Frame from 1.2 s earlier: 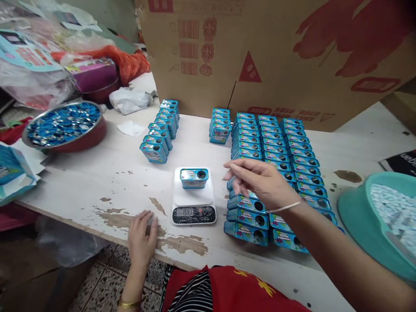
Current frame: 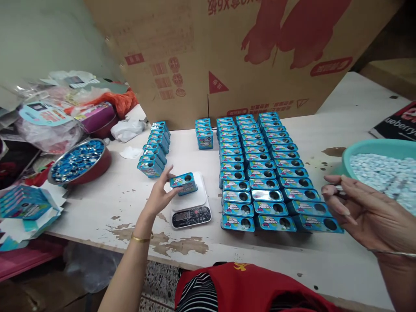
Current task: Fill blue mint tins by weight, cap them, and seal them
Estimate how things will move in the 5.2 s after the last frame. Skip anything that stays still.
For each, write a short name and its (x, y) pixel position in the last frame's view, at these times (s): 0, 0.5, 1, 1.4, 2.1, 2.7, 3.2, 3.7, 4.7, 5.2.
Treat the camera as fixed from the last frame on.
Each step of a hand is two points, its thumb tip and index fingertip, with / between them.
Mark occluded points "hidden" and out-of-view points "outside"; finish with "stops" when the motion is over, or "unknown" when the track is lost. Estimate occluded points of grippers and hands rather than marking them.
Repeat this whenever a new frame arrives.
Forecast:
blue mint tin: (184, 184) (184, 184) (184, 184) (194, 158) (203, 142) stops
blue mint tin: (149, 169) (149, 169) (149, 169) (149, 169) (141, 168) (186, 184) stops
handful of white mints: (339, 189) (344, 185) (344, 184) (332, 178) (307, 176) (299, 192) (239, 184) (196, 178) hidden hidden
left hand: (181, 187)/(172, 165) (169, 185)/(159, 163) (176, 185)/(170, 165) (194, 161)/(193, 153) (151, 171)/(150, 169) (188, 183)/(186, 184) (152, 210)/(149, 205) (154, 226)/(150, 221) unknown
right hand: (335, 181)/(326, 180) (338, 177)/(332, 177) (340, 177)/(332, 177) (332, 169)/(322, 171) (304, 173)/(298, 171) (299, 187)/(288, 185) (240, 189)/(241, 195) (190, 180)/(195, 184) outside (400, 183)/(400, 178)

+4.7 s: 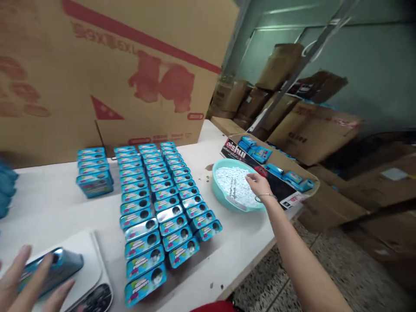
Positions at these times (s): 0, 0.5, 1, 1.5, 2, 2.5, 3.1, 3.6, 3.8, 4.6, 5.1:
blue mint tin: (49, 270) (49, 270) (49, 270) (49, 270) (49, 270) (49, 270) (49, 270) (41, 292) outside outside outside
handful of white mints: hidden hidden hidden (113, 215) hidden hidden (93, 274) outside outside outside outside
right hand: (242, 176)/(244, 177) (237, 191)/(237, 188) (237, 180)/(243, 183) (82, 233)/(98, 228) (31, 298)/(19, 298) (33, 273)/(43, 276) (74, 275)/(79, 275) (55, 304)/outside (72, 283)/outside (61, 290)/(42, 311) outside

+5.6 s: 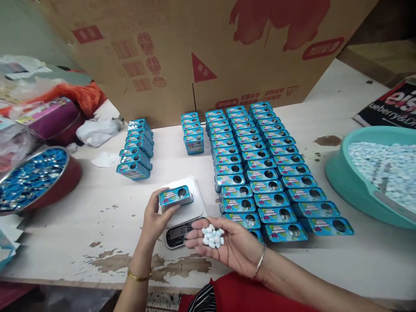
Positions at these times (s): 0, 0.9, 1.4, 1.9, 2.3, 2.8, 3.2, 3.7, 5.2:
blue mint tin: (176, 198) (180, 200) (180, 200) (180, 200) (187, 168) (195, 153) stops
blue mint tin: (133, 170) (133, 170) (133, 170) (133, 170) (133, 170) (133, 170) (122, 175) (178, 196) (171, 201)
handful of white mints: (213, 236) (247, 233) (237, 223) (240, 226) (272, 213) (282, 212) (272, 217) (266, 233) (247, 229)
left hand: (176, 204)/(167, 190) (242, 239)/(244, 238) (184, 195)/(185, 193) (196, 215)/(183, 184) (188, 174)/(188, 165) (175, 159)/(168, 148) (133, 180)/(133, 179) (179, 198)/(177, 198) (182, 192)/(182, 188)
right hand: (207, 220)/(193, 228) (237, 215)/(230, 211) (233, 207)/(225, 207) (234, 207)/(225, 208) (266, 198)/(259, 192) (275, 199)/(268, 189) (266, 202)/(257, 194) (258, 211)/(244, 211) (242, 211)/(230, 208)

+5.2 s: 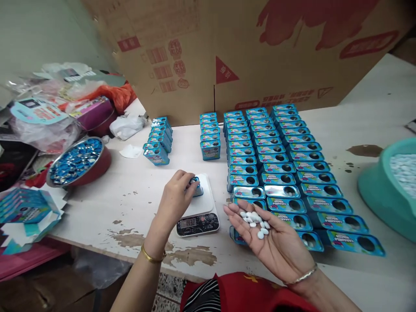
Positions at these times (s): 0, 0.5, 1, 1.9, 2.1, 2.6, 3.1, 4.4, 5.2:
handful of white mints: (255, 223) (272, 235) (269, 233) (231, 205) (222, 200) (227, 204) (259, 224) (257, 220) (233, 211)
left hand: (195, 182)/(196, 179) (264, 230)/(267, 227) (259, 227)/(260, 225) (219, 200)/(227, 198) (205, 191)/(209, 193) (213, 198)/(217, 187) (247, 219)/(251, 216) (253, 222)/(254, 214) (224, 206)/(228, 202)
right hand: (251, 206)/(240, 201) (258, 211)/(248, 202) (256, 216)/(255, 207) (226, 189)/(221, 185) (217, 183)/(210, 180) (224, 186)/(214, 183) (252, 211)/(247, 201) (248, 200)/(234, 195) (233, 197)/(225, 193)

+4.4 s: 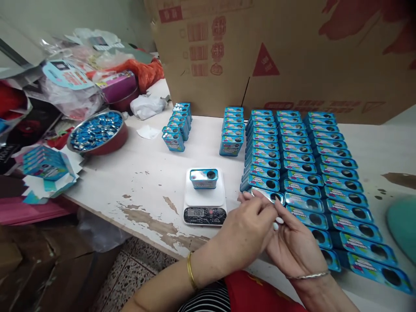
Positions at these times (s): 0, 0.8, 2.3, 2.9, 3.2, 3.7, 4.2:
handful of white mints: (278, 222) (253, 207) (272, 224) (257, 213) (258, 212) (270, 226) (269, 224)
left hand: (273, 223)/(275, 215) (246, 200)/(252, 198) (288, 262)/(289, 255) (223, 184)/(224, 184) (246, 206)/(250, 197) (267, 223)/(266, 225) (215, 175)/(215, 173)
right hand: (270, 200)/(256, 192) (254, 193)/(247, 187) (267, 210)/(259, 198) (265, 199)/(251, 192) (270, 199)/(253, 191) (275, 208)/(258, 198) (274, 204)/(257, 196)

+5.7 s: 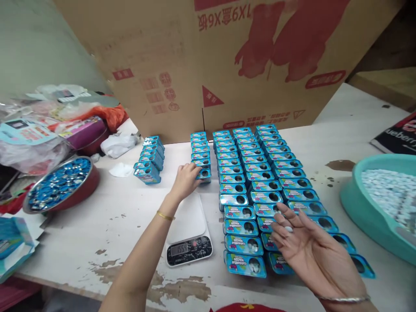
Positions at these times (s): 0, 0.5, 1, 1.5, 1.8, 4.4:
blue mint tin: (147, 174) (141, 176) (182, 214) stops
handful of white mints: (288, 229) (278, 230) hidden hidden hidden hidden
left hand: (204, 180)/(204, 169) (150, 181)/(149, 179) (182, 213)/(181, 213) (146, 228)/(144, 222) (146, 248)/(145, 240) (159, 267)/(158, 254)
right hand: (297, 212)/(281, 204) (283, 214)/(267, 205) (275, 250)/(262, 239) (268, 263)/(256, 256) (214, 245)/(227, 248) (302, 183)/(298, 181)

